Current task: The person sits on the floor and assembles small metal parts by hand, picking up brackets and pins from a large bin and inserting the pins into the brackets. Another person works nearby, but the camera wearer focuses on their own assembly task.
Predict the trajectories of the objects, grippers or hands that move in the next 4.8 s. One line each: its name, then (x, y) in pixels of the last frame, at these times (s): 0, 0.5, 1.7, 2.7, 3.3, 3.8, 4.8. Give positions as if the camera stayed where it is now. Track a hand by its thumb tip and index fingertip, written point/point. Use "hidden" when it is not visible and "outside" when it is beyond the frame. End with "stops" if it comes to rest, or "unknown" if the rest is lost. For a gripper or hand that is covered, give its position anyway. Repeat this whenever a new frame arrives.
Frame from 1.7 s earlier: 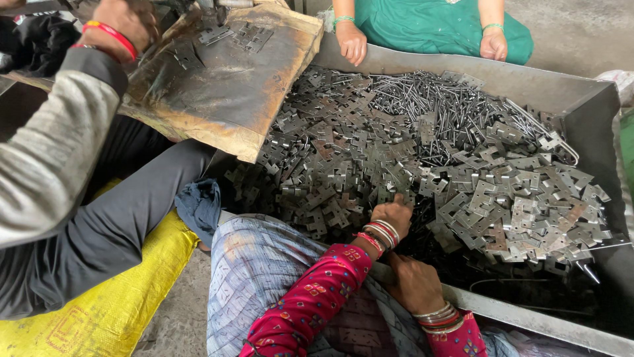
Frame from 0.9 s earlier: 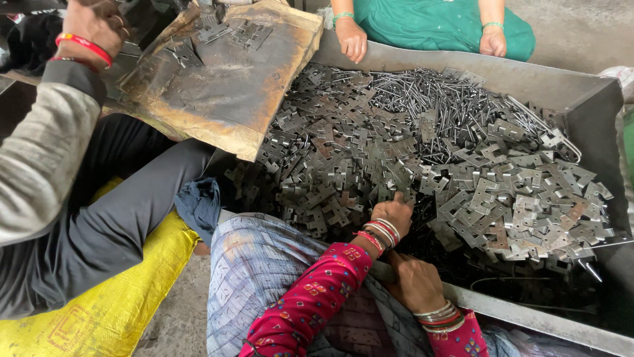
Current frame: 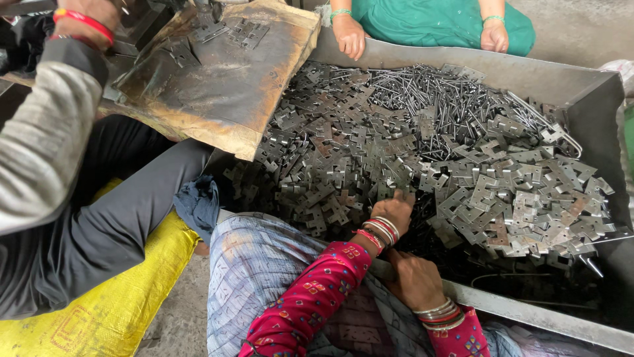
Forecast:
steel hinge leaf: hidden hidden (402, 186) (393, 172) (393, 168) (390, 169) (431, 191)
steel hinge leaf: hidden hidden hidden hidden (481, 181) (406, 207) (435, 193)
left hand: (404, 218)/(402, 209) (402, 216)/(408, 204) (400, 178)/(398, 178) (397, 178)/(388, 177) (397, 179)/(388, 174) (397, 177)/(386, 170) (425, 207)/(423, 188)
right hand: (384, 278)/(387, 249) (383, 275)/(389, 246) (388, 272)/(385, 243) (478, 196)/(462, 180) (483, 178)/(486, 172) (403, 213)/(408, 203) (448, 185)/(420, 185)

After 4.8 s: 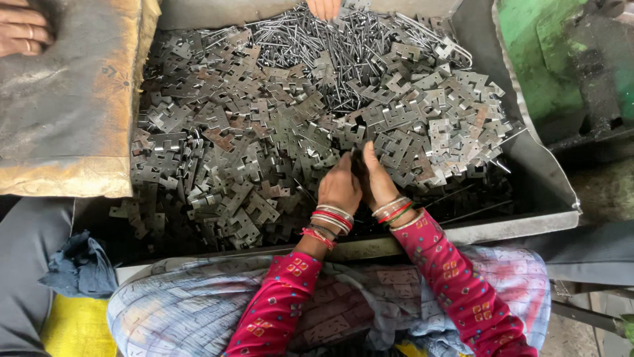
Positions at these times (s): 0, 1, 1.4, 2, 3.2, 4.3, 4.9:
steel hinge leaf: (357, 162) (60, 86) outside stops
steel hinge leaf: (362, 165) (75, 87) (9, 124) stops
steel hinge leaf: hidden (396, 155) (409, 155) (370, 171) (344, 169) (98, 50) (53, 112)
steel hinge leaf: hidden hidden hidden (319, 187) (337, 168) (86, 49) (36, 109)
steel hinge leaf: hidden hidden hidden hidden hidden (362, 169) (392, 126)
left hand: (355, 175)/(347, 154) (52, 96)/(22, 82) (274, 132)/(267, 124) (313, 179)/(311, 181) (342, 181)/(333, 166) (85, 78)/(86, 90) (305, 192)/(305, 190)
right hand: (371, 146)/(343, 153) (385, 177)/(391, 161) (396, 153)/(400, 150) (358, 170)/(356, 173) (351, 150)/(324, 162) (366, 165)/(380, 146) (405, 141)/(407, 131)

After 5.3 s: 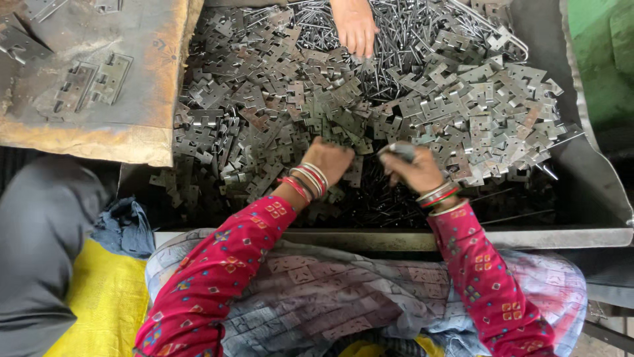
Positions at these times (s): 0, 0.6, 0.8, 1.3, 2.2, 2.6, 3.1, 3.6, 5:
steel hinge leaf: (398, 152) (399, 146) (419, 154) (378, 150) (170, 122) (26, 102) (26, 102) (26, 102) hidden
steel hinge leaf: (353, 167) (346, 139) (353, 130) (368, 139) (147, 115) (15, 101) (15, 101) (15, 101) hidden
steel hinge leaf: hidden hidden hidden hidden (430, 156) (429, 147) (438, 146) (371, 184) (387, 155)
steel hinge leaf: hidden hidden hidden hidden hidden hidden hidden (351, 154) (379, 152)
left hand: (341, 162)/(344, 158) (349, 134)/(345, 131) (349, 130)/(348, 128) (358, 155)/(359, 142) (46, 66)/(12, 46) (333, 120)/(323, 113) (353, 184)/(364, 177) (350, 183)/(359, 180) (392, 174)/(379, 137)
right hand: (383, 160)/(379, 157) (385, 155)/(382, 152) (421, 130)/(415, 135) (374, 153)/(367, 146) (425, 160)/(430, 153) (434, 140)/(439, 132) (429, 141)/(423, 141) (367, 196)/(372, 181) (401, 145)/(378, 149)

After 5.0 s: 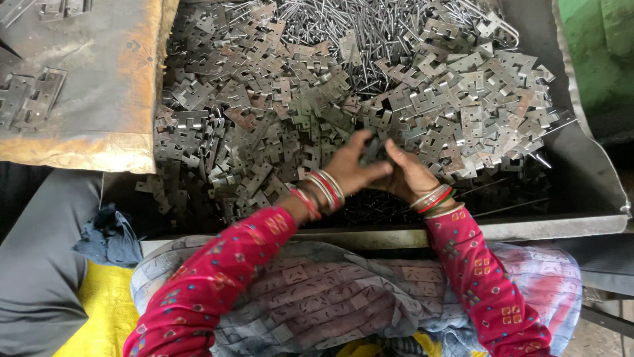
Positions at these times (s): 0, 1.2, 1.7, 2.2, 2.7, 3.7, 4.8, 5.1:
steel hinge leaf: (378, 151) (352, 123) (121, 41) (80, 91) stops
steel hinge leaf: (369, 148) (346, 116) (111, 39) (65, 90) stops
steel hinge leaf: hidden hidden (413, 145) (400, 152) (414, 157) (395, 169) (408, 160) (394, 144)
steel hinge leaf: hidden hidden hidden hidden hidden (344, 135) (364, 127) (382, 142)
thin steel pin: hidden hidden hidden hidden hidden (361, 187) (384, 152) (387, 145)
left hand: (384, 169)/(370, 132) (344, 123)/(348, 110) (113, 63)/(107, 62) (235, 60)/(219, 51) (346, 165)/(347, 159) (341, 137)/(341, 124) (371, 129)/(369, 118) (380, 164)/(377, 137)
right hand: (392, 139)/(369, 144) (397, 153)/(402, 143) (411, 142)/(418, 139) (419, 136)/(420, 132) (431, 129)/(402, 136) (360, 194)/(365, 185) (405, 140)/(394, 139) (414, 135)/(376, 138)

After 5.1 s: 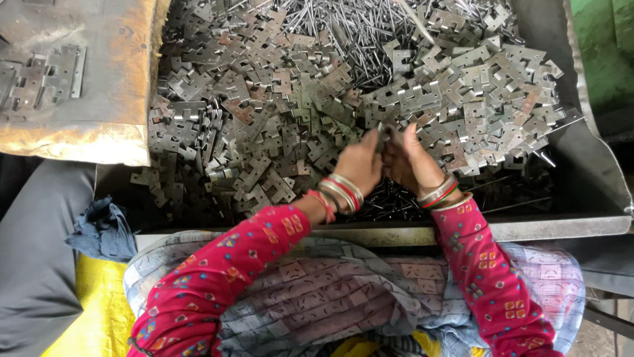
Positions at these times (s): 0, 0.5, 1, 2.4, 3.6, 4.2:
steel hinge leaf: (393, 138) (379, 121) (133, 7) (80, 35) stops
steel hinge leaf: (381, 136) (373, 115) (120, 6) (67, 32) stops
steel hinge leaf: hidden hidden hidden (428, 140) hidden (391, 149)
steel hinge leaf: hidden hidden hidden hidden (365, 108) (368, 122)
thin steel pin: (386, 139) (376, 118) hidden (83, 33) stops
left hand: (379, 158)/(377, 131) (371, 129)/(376, 114) (128, 28)/(130, 31) (337, 166)/(335, 162) (362, 113)/(361, 100) (366, 124)/(363, 116)
right hand: (413, 129)/(376, 133) (378, 147)/(384, 130) (382, 155)/(390, 139) (446, 103)/(419, 108) (352, 170)/(352, 161) (393, 131)/(380, 124)

